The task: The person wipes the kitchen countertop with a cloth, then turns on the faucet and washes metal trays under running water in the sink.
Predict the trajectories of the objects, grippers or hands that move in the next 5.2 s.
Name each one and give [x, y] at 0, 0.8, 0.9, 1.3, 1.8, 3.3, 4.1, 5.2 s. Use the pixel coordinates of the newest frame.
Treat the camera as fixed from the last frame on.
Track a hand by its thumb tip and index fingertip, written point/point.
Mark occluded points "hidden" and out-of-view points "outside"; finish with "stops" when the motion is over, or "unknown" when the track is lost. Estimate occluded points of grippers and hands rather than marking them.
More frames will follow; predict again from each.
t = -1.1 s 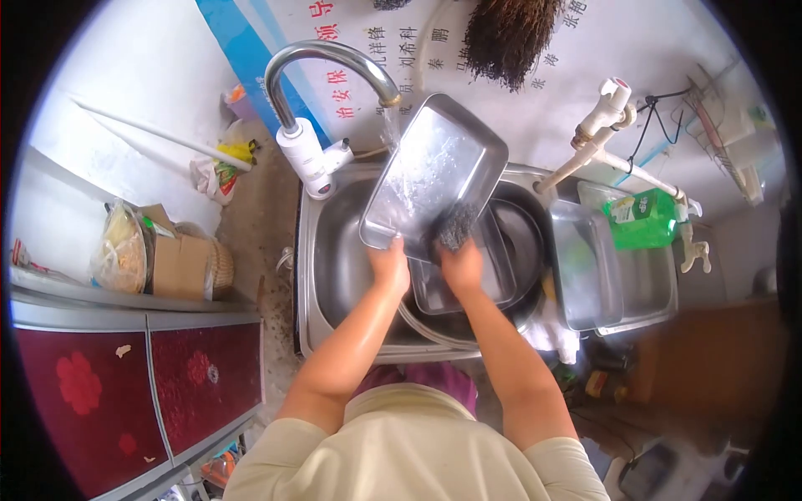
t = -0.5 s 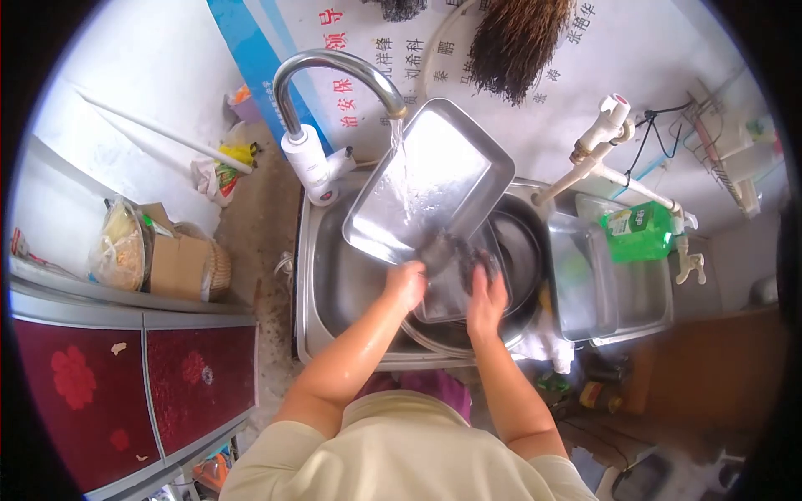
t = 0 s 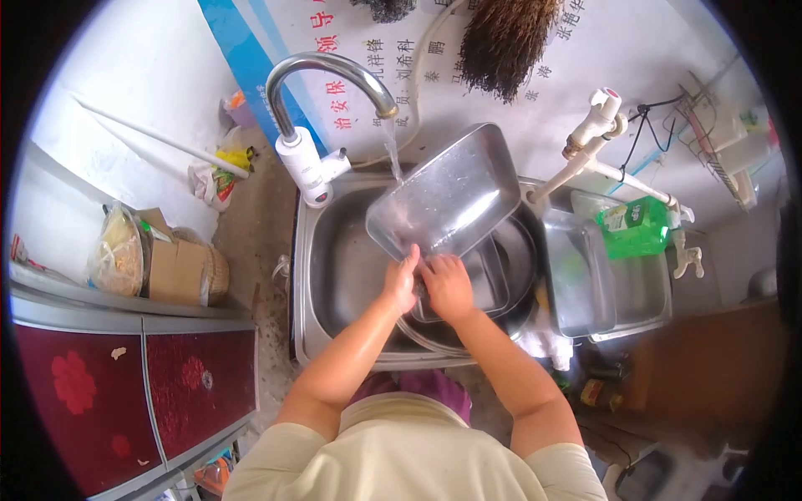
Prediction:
rectangular stainless steel tray: [444, 195] [442, 203] [441, 205] [441, 212] [441, 212] [412, 219] [410, 226] [398, 197]
steel wool scrubber: [432, 267] [431, 272] [431, 273] [420, 294] [418, 289] [412, 293] [426, 277] [410, 275]
left hand: [413, 244]/[422, 244] [406, 239]/[421, 248] [406, 239]/[421, 247] [403, 240]/[426, 256] [404, 241]/[429, 257] [381, 237]/[371, 226] [360, 224]/[369, 226] [374, 241]/[378, 236]
right hand: [428, 280]/[424, 263] [431, 289]/[427, 280] [430, 288]/[425, 276] [425, 300]/[413, 279] [417, 297]/[405, 274] [413, 299]/[409, 287] [418, 304]/[423, 296] [408, 289]/[401, 278]

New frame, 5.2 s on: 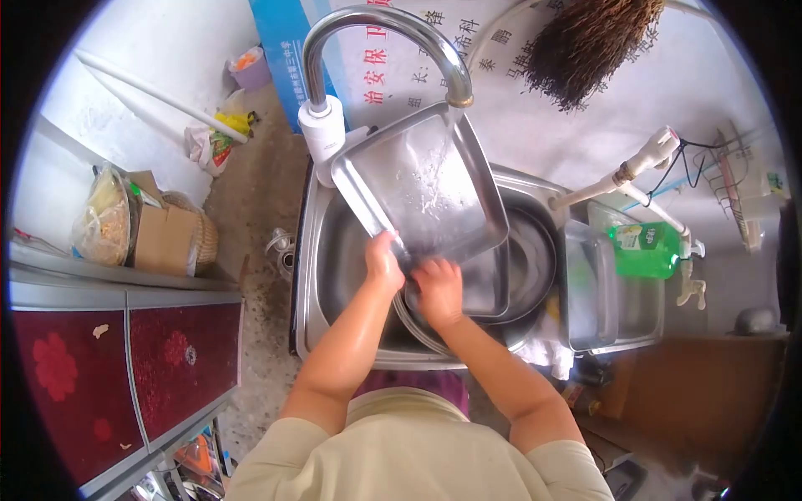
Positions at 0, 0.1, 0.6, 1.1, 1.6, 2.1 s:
rectangular stainless steel tray: [421, 185] [424, 186] [424, 185] [425, 188] [428, 189] [430, 203]
steel wool scrubber: [426, 271] [426, 278] [426, 273] [436, 253] [422, 259] [460, 258]
right hand: [422, 285]/[417, 274] [424, 291]/[419, 281] [420, 285]/[419, 279] [425, 284]/[424, 278] [418, 283]/[414, 265] [461, 277]/[459, 271]

